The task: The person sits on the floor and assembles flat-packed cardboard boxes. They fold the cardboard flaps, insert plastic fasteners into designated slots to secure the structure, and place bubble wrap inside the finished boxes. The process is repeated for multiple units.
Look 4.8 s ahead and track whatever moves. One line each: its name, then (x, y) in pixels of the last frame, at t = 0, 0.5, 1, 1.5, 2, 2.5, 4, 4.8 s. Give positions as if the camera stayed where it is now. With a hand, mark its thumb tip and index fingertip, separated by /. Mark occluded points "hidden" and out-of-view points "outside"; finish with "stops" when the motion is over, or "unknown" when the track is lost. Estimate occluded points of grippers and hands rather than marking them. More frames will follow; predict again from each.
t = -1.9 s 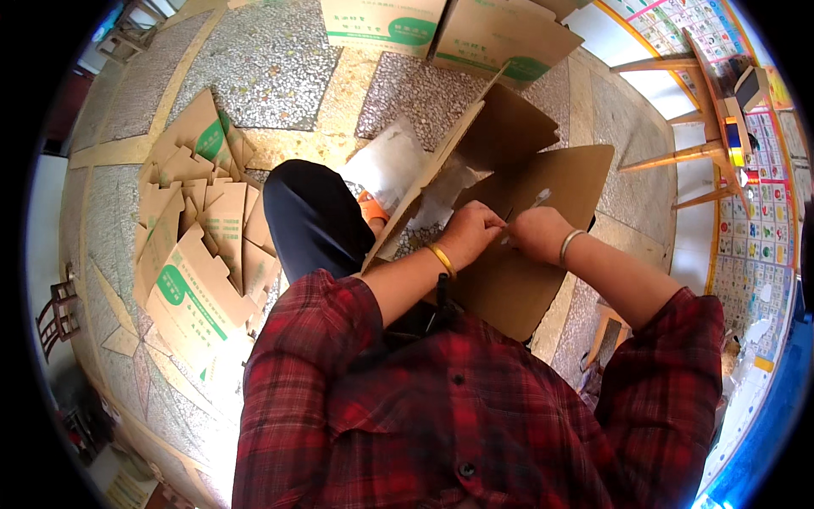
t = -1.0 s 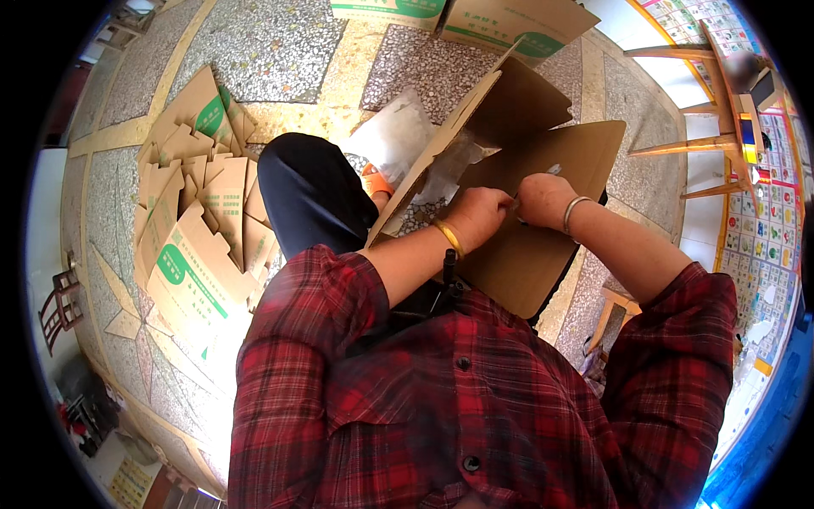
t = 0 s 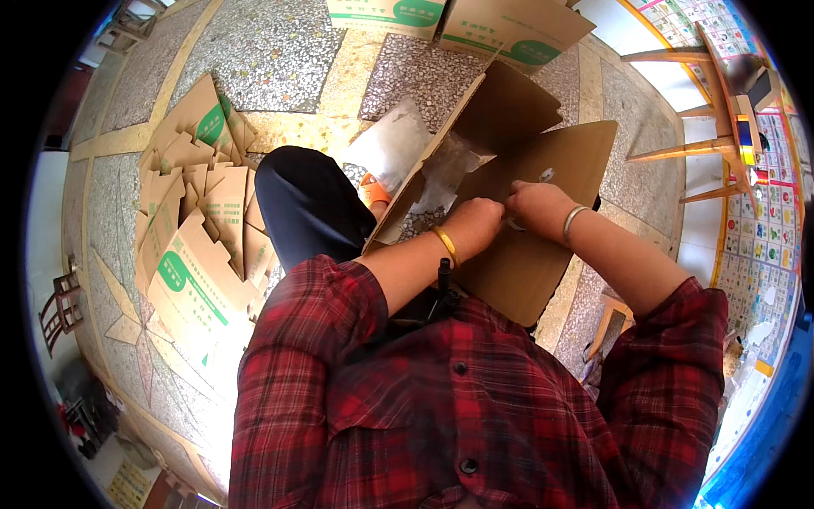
brown cardboard box with green print: (499, 182) (495, 182) (494, 182) (492, 180) (492, 177) (483, 172) (465, 155) (461, 158)
white plastic handle fastener: (528, 200) (526, 198) (527, 201) (531, 202) (528, 202) (523, 191) (520, 165) (514, 164)
left hand: (499, 221)/(500, 219) (500, 221)/(501, 218) (507, 223)/(498, 235) (514, 223)/(507, 230) (510, 225)/(503, 240) (501, 217)/(496, 223) (515, 219)/(510, 195) (485, 224)/(490, 194)
right hand: (517, 215)/(514, 213) (522, 219)/(522, 219) (521, 219)/(520, 219) (535, 224)/(538, 226) (524, 208)/(519, 205) (544, 204)/(534, 193) (541, 167)/(528, 166) (514, 165)/(509, 171)

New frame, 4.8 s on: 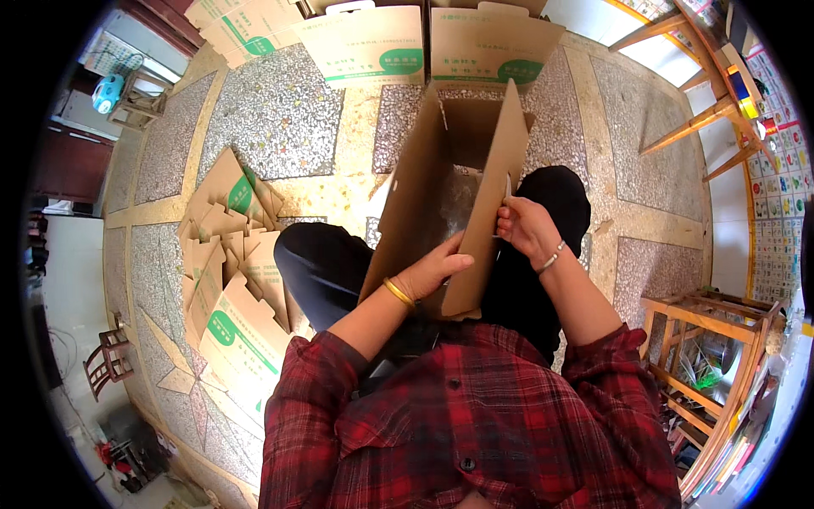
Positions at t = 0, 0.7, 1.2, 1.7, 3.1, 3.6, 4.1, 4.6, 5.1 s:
brown cardboard box with green print: (453, 201) (462, 216) (534, 205) (537, 196) (599, 204) (580, 181) stops
white plastic handle fastener: (507, 193) (507, 217) (590, 169) hidden hidden hidden hidden hidden hidden
translucent plastic bag: (452, 204) (452, 204) (452, 204) (452, 204) (452, 204) (441, 145) (369, 120) (258, 130) (267, 180)
left hand: (475, 260)/(485, 229) (504, 277)/(504, 230) (379, 286)/(357, 155) (582, 321)/(626, 211) (415, 204)/(407, 201) (451, 215)/(430, 214) (350, 166)/(353, 161) (263, 142)/(270, 136) (270, 212)/(282, 215)
right hand: (508, 195)/(504, 202) (510, 199)/(511, 204) (642, 170)/(625, 163) (691, 162)/(667, 131) (605, 276)/(602, 275) (587, 282)/(582, 283) (584, 247)/(579, 248) (580, 131)/(572, 126) (496, 140)/(495, 139)

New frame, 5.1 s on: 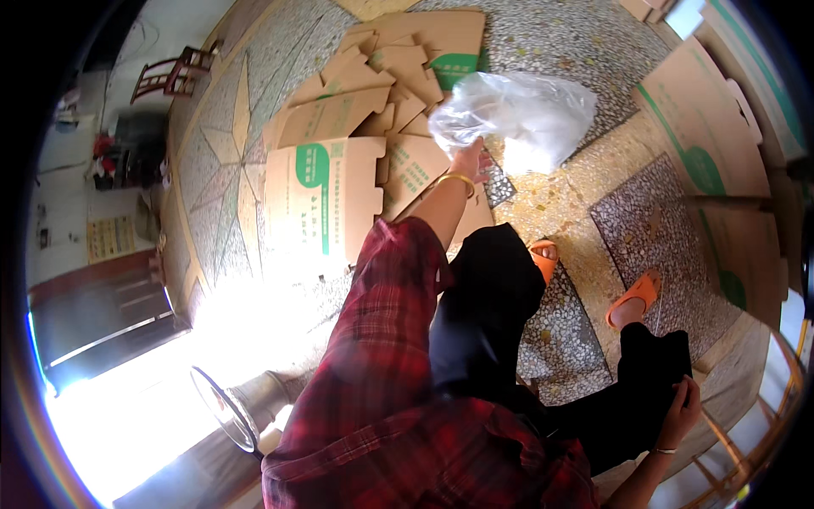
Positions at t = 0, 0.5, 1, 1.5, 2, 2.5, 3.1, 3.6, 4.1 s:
brown cardboard box with green print: (324, 204) (325, 200) (278, 185) (231, 149) hidden outside hidden hidden hidden
left hand: (480, 137)/(484, 148) (367, 251)/(369, 256) (318, 217)/(325, 209) (155, 233)/(167, 226) unknown
right hand: (686, 384)/(686, 376) (694, 360)/(695, 354) (688, 357)/(689, 353) (678, 377)/(688, 365) unknown

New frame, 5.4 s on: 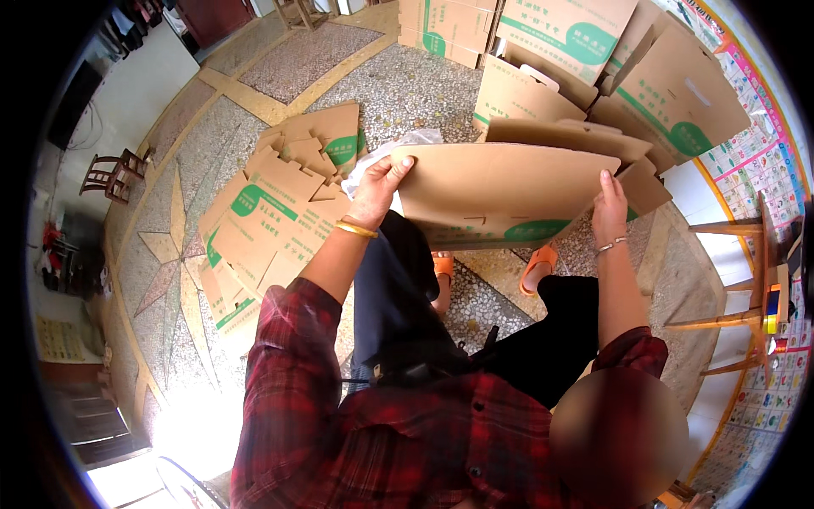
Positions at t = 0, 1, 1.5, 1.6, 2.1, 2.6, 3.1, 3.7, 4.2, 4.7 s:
brown cardboard box with green print: (509, 188) (525, 222) (572, 199) (573, 187) (557, 125) (528, 152) (529, 152) (520, 145) (579, 170) (558, 191)
left hand: (408, 158)/(415, 156) (495, 196)/(491, 168) (535, 262)/(561, 238) (548, 267)/(574, 240) (578, 273)/(601, 253) (560, 274)/(587, 265) (545, 249)/(575, 216) (559, 255)/(579, 217) (524, 234)/(519, 158) (474, 156)/(472, 148)
right hand: (605, 172)/(597, 169) (586, 246)/(576, 243) (621, 252)/(613, 229) (629, 250)/(621, 224) (650, 238)/(639, 211) (647, 192)/(631, 186) (642, 175)/(631, 171) (641, 189)/(628, 177) (660, 172)/(651, 164) (647, 185)/(642, 177)

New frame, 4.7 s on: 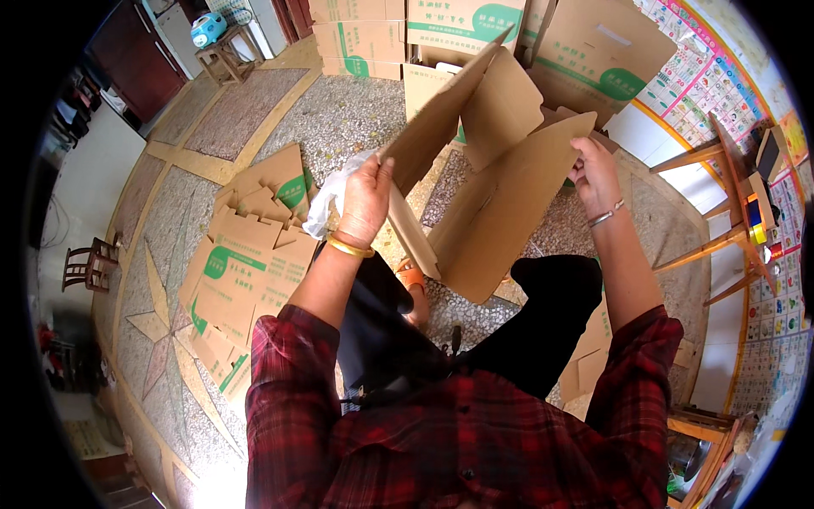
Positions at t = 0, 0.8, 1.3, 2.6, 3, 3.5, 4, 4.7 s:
brown cardboard box with green print: (483, 172) (442, 155) (460, 178) (447, 146) (437, 142) (447, 139) (421, 136) (449, 133)
left hand: (392, 164)/(391, 158) (365, 141)/(369, 146) (424, 138)/(412, 135) (335, 112)/(320, 94) (321, 95)/(314, 103) (306, 86)/(322, 87) (258, 106)/(285, 99) (278, 139)/(265, 133)
right hand: (574, 137)/(568, 131) (510, 82)/(528, 72) (432, 188)/(446, 150) (612, 129)/(600, 110) (614, 126)/(602, 109) (604, 110)/(589, 101) (625, 122)/(612, 111) (634, 131)/(620, 118)

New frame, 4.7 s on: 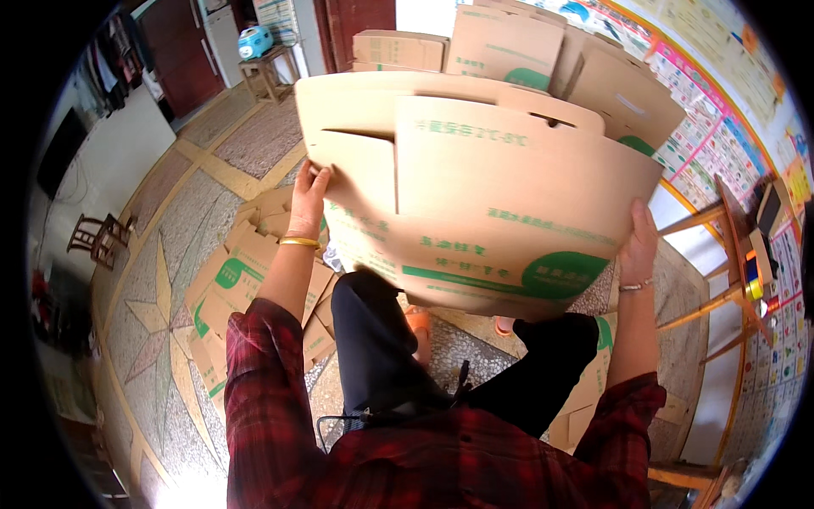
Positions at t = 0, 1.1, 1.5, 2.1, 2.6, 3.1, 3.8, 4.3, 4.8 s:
brown cardboard box with green print: (481, 193) (435, 234) (427, 162) (489, 187) (483, 198) (467, 214) (450, 219) (448, 234) (445, 237)
left hand: (326, 170)/(313, 161) (371, 176)/(385, 182) (362, 169)/(373, 164) (360, 171)/(367, 165) (352, 170)/(346, 149) (384, 194)/(367, 187) (399, 148)/(389, 164) (444, 158)/(428, 166) (396, 204)/(393, 198)
right hand: (638, 202)/(628, 190) (423, 322)/(419, 296) (468, 287)/(467, 259) (598, 187)/(592, 183) (582, 191)/(576, 200) (559, 209)/(560, 213) (553, 218)/(542, 225) (557, 198)/(568, 166) (525, 158)/(519, 151)

